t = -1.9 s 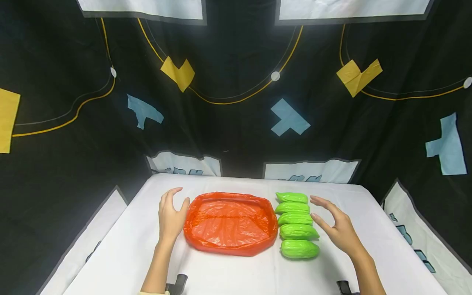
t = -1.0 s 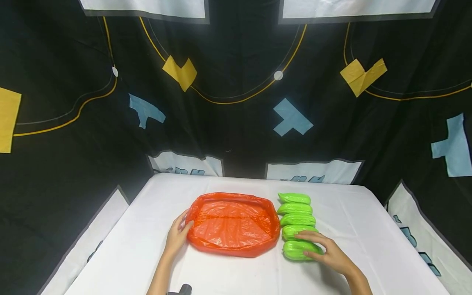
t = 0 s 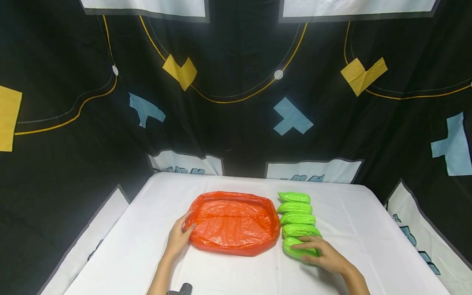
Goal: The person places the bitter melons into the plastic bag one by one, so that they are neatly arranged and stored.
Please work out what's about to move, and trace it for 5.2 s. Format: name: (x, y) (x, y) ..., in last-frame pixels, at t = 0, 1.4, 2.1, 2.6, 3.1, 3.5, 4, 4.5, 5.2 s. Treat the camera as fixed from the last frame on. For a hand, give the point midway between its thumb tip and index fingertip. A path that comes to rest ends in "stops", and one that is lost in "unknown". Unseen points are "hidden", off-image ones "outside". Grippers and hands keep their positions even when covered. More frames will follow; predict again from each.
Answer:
green bitter melon: (301, 250) (279, 252) (242, 212) (219, 210) (212, 217) stops
right hand: (290, 251) (273, 244) (236, 209) (212, 205) (204, 211) (201, 213) (201, 209) (208, 208) (247, 199)

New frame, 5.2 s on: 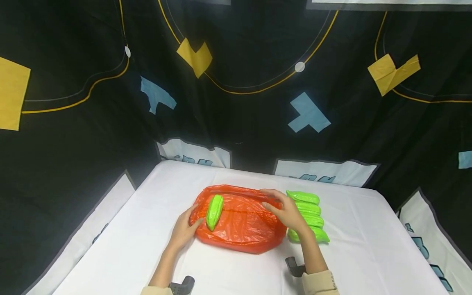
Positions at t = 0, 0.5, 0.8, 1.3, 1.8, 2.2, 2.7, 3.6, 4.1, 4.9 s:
green bitter melon: (310, 235) (310, 235) (310, 235) (306, 234) (307, 238) (306, 249) (301, 249) (288, 217) (261, 196) (229, 207)
right hand: (255, 197) (288, 209) (297, 217) (296, 226) (295, 234) (292, 237) (289, 238) (280, 211) (255, 189) (223, 197)

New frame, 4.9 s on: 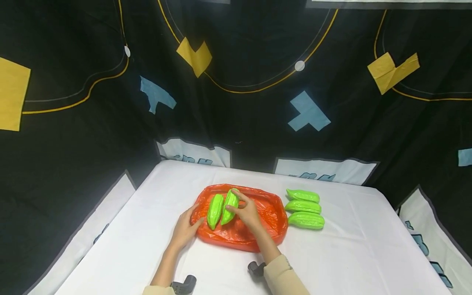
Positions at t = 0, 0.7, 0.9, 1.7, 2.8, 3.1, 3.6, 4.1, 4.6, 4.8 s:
green bitter melon: (307, 220) (307, 220) (307, 220) (307, 220) (307, 220) (305, 219) (304, 219) (306, 231) (303, 234) (302, 237)
right hand: (224, 197) (221, 203) (220, 203) (238, 187) (293, 210) (293, 214) (293, 217) (292, 226) (293, 228) (293, 230)

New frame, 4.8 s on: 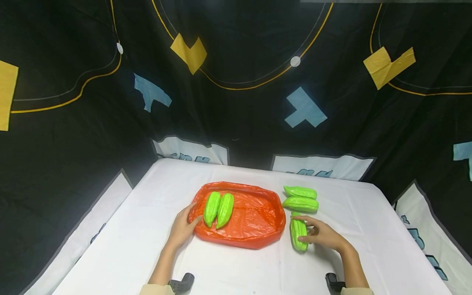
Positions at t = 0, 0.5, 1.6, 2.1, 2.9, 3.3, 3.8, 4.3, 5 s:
green bitter melon: (299, 234) (296, 229) (254, 208) (248, 213) (240, 216) stops
right hand: (290, 227) (288, 224) (247, 206) (240, 209) (232, 210) (230, 210) (232, 208) (245, 200) (289, 189)

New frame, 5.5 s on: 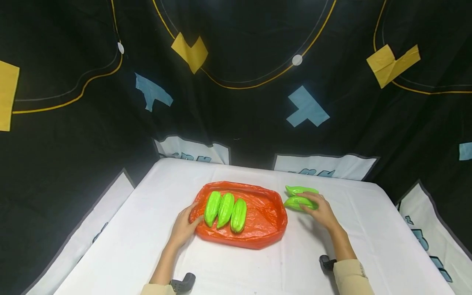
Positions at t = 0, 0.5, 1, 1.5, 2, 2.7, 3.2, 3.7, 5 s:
green bitter melon: (301, 203) (301, 204) (301, 206) (301, 209) (301, 215) (294, 214) (282, 202) (269, 208) (254, 216)
right hand: (293, 199) (292, 202) (292, 205) (290, 207) (291, 211) (285, 213) (276, 203) (262, 207) (247, 214)

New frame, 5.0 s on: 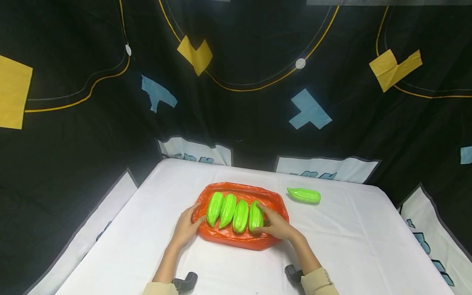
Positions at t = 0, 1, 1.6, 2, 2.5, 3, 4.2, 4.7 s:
green bitter melon: (305, 195) (305, 195) (305, 195) (305, 195) (303, 195) (301, 194) (298, 208) (292, 207)
right hand: (249, 215) (249, 214) (256, 207) (277, 189) (292, 194) (291, 198) (288, 202) (283, 202)

